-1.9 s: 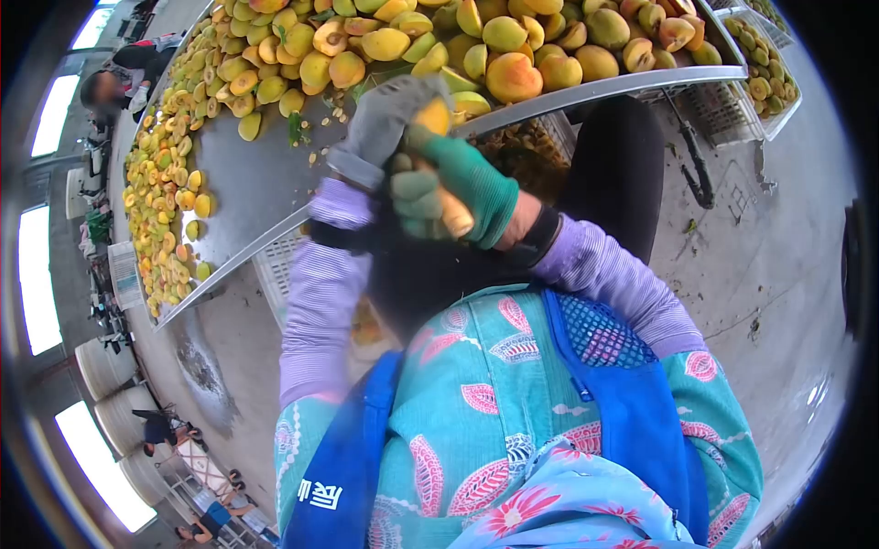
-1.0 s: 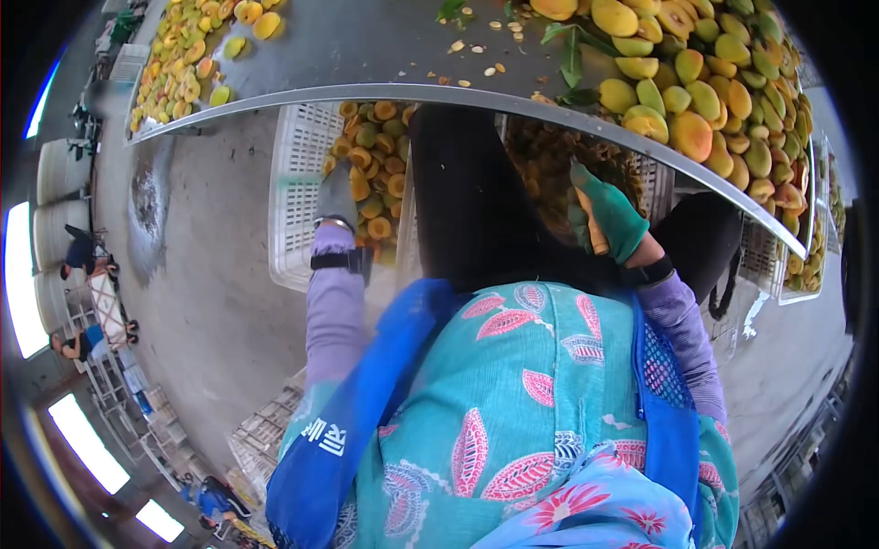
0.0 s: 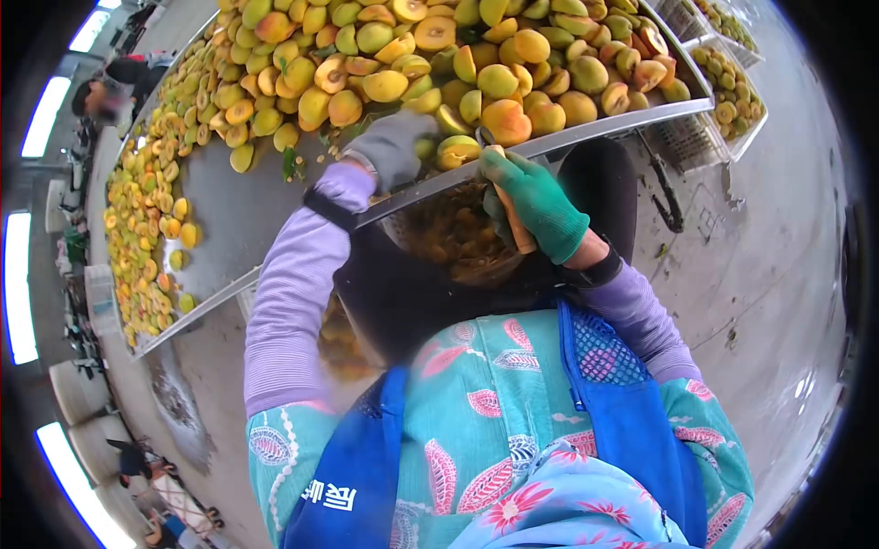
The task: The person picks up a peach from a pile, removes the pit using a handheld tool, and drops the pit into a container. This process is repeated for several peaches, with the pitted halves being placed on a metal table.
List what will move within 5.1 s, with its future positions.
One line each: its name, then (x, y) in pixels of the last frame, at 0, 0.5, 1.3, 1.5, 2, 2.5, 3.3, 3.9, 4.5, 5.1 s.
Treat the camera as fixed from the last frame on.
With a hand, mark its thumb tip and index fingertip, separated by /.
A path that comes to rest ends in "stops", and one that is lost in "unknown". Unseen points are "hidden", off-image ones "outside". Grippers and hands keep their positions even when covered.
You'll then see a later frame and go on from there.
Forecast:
wooden-handled pitting knife: (510, 209) (427, 176) (460, 217) (425, 166) (432, 182) (442, 220) (449, 208) (456, 197) (486, 209) (425, 164)
pale yellow peach half: (424, 145) (402, 167) (409, 146) (407, 158) (416, 169) (408, 163) (435, 127) (437, 127) hidden hidden
yellow-green peach half: hidden (419, 139) (419, 139) (419, 139) (419, 139) (419, 139) (419, 139) (419, 139) (419, 139) (398, 152)
left hand: (416, 157)/(429, 129) (391, 152)/(399, 144) (401, 141)/(415, 122) (378, 143)/(407, 126) (400, 143)/(414, 148) (383, 134)/(408, 141) (429, 97)/(440, 118) (431, 98)/(444, 121) (342, 173)/(333, 169) (372, 136)/(403, 127)
right hand: (485, 153)/(480, 181) (421, 196)/(423, 180) (427, 151)/(422, 197) (417, 168)/(429, 188) (418, 184)/(420, 211) (415, 180)/(420, 222) (425, 140)/(395, 172) (426, 140)/(432, 175) (472, 163)/(462, 194) (416, 173)/(437, 179)

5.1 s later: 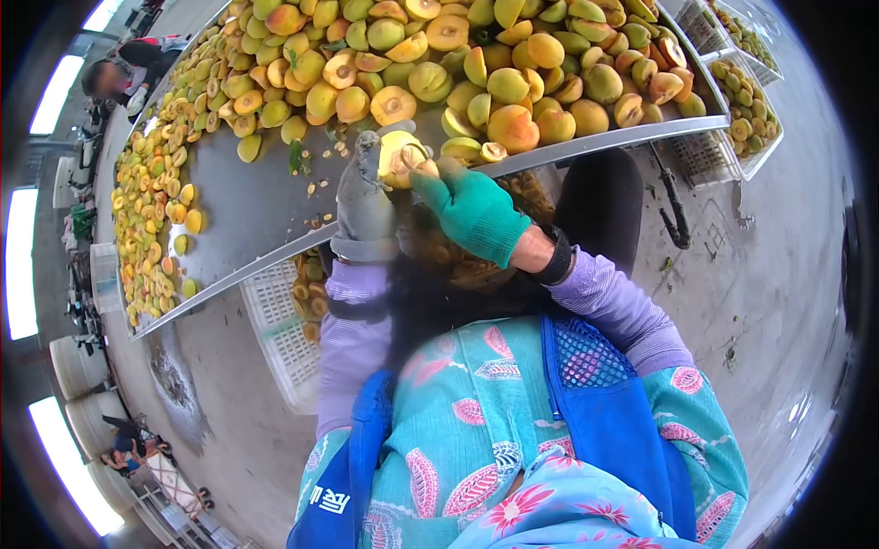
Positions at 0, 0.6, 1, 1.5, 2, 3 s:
wooden-handled pitting knife: (427, 169) (428, 185) (439, 207) (456, 240) (483, 244) (418, 140)
yellow-green peach half: (400, 156) (418, 162) (429, 161) (430, 158) hidden hidden
orange-yellow peach half: (393, 106) (393, 106) (393, 106) (393, 106) (393, 106) (393, 158)
left hand: (374, 140)/(407, 130) (390, 138)/(413, 139) (418, 148)/(422, 132) (404, 124)/(441, 142) (283, 271)/(271, 266) (400, 153)/(396, 129)
right hand: (417, 179)/(439, 185) (411, 193)/(417, 204) (416, 201)/(411, 218) (416, 178)/(422, 225) (452, 181)/(427, 212) (414, 149)/(435, 155)

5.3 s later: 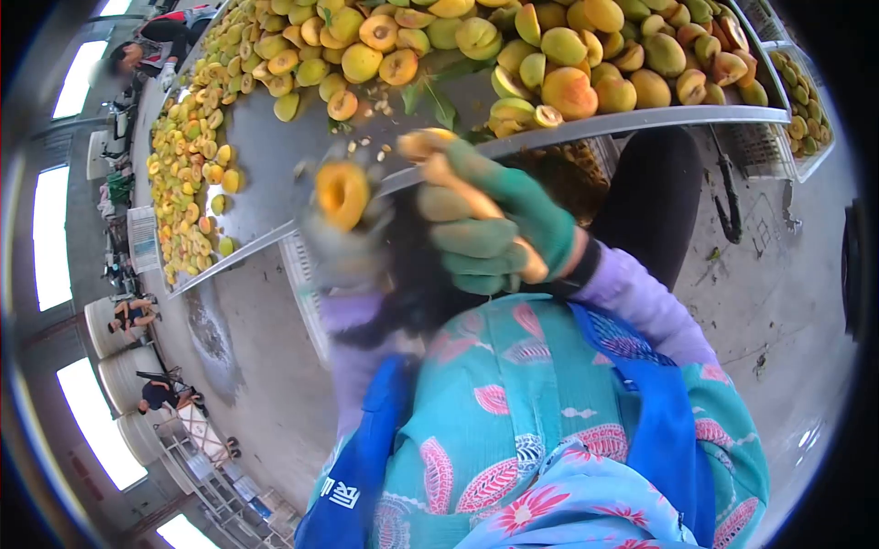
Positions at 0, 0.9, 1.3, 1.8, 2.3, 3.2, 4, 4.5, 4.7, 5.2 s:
wooden-handled pitting knife: (481, 206) (452, 148) (461, 152) (480, 201) (524, 191) (450, 136) (480, 214) (493, 213) (499, 189) (445, 123)
small orange peach half: (342, 104) (437, 131) (451, 133) (441, 134) hidden hidden hidden hidden hidden hidden
orange peach half: (398, 67) (398, 67) (398, 67) (398, 67) (398, 67) (422, 122) (466, 119) hidden hidden hidden
large yellow peach half: (360, 63) (360, 63) (360, 63) (360, 63) (360, 63) (360, 63) (360, 63) (360, 63) (371, 57) (422, 115)
left hand: (353, 170)/(367, 164) (406, 101)/(440, 103) (426, 101)/(453, 102) (408, 100)/(457, 112) (326, 196)/(330, 187) (390, 97)/(420, 85) (460, 86)/(478, 107) (315, 152)/(300, 150) (387, 63)/(352, 51) (412, 106)/(412, 87)
right hand: (457, 150)/(464, 204) (438, 160)/(448, 168) (449, 154)/(445, 183) (457, 149)/(459, 194) (499, 137)/(499, 176) (437, 153)/(458, 151) (456, 133)/(445, 181) (475, 159)/(472, 192) (481, 134)/(468, 168) (442, 139)/(447, 133)

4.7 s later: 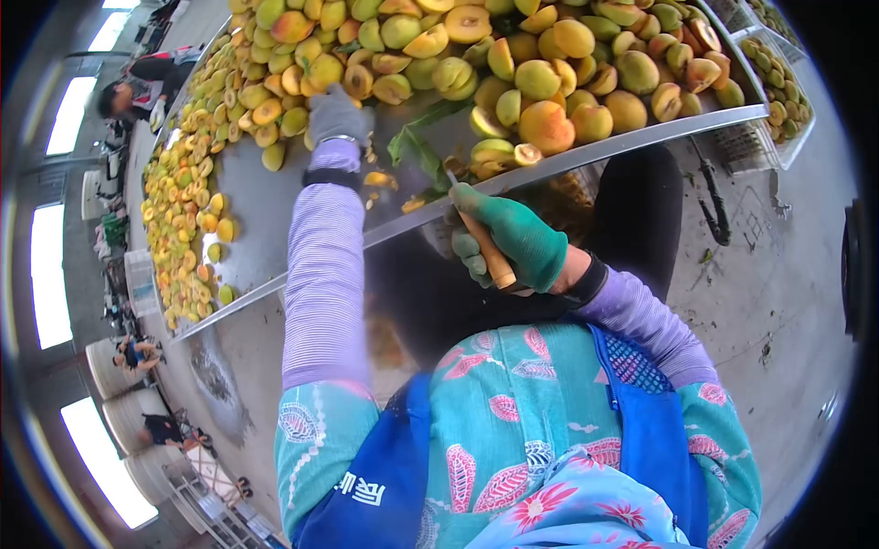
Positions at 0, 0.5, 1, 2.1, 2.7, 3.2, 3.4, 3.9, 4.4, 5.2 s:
wooden-handled pitting knife: (482, 237) (426, 176) (439, 187) (396, 290) (402, 287) (418, 267) (481, 222) (464, 218) (427, 212) (462, 293)
large yellow peach half: (352, 104) (409, 174) (432, 168) (338, 249) (345, 252) (348, 255) hidden hidden hidden hidden
greenish-yellow peach half: (294, 121) (294, 121) (294, 121) (294, 121) (294, 121) (294, 121) (294, 121) (325, 168) (401, 212) (426, 195)
left hand: (367, 110)/(332, 100) (393, 162)/(392, 141) (389, 139)/(413, 130) (297, 224)/(336, 204) (307, 223)/(342, 207) (333, 232)/(345, 216) (303, 271)/(300, 274) (326, 152)/(323, 145) (388, 189)/(408, 170) (400, 148)/(435, 159)
right hand: (461, 185)/(451, 220) (424, 193)/(430, 183) (424, 190)/(426, 209) (372, 246)/(387, 286) (370, 252)/(383, 294) (400, 211)/(400, 262) (462, 164)/(452, 206) (433, 170)/(433, 200) (422, 232)/(449, 218) (415, 221)/(421, 248)

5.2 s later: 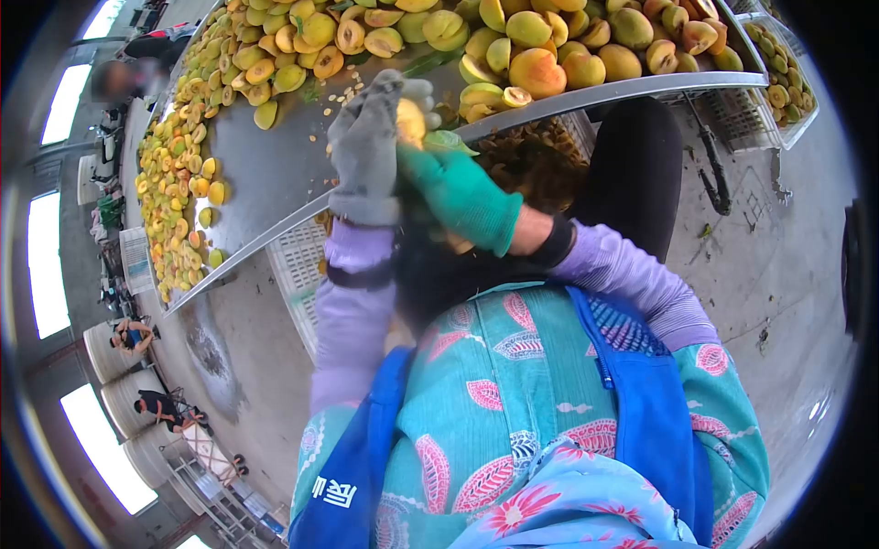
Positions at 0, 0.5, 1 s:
wooden-handled pitting knife: (446, 226) (464, 179) (474, 142)
greenish-yellow peach half: (409, 124) (388, 126) hidden
left hand: (383, 77)/(419, 90) (376, 128)/(384, 106) (335, 56)/(318, 56)
right hand: (397, 148)/(404, 181) (445, 119)/(443, 168) (452, 95)/(444, 130)

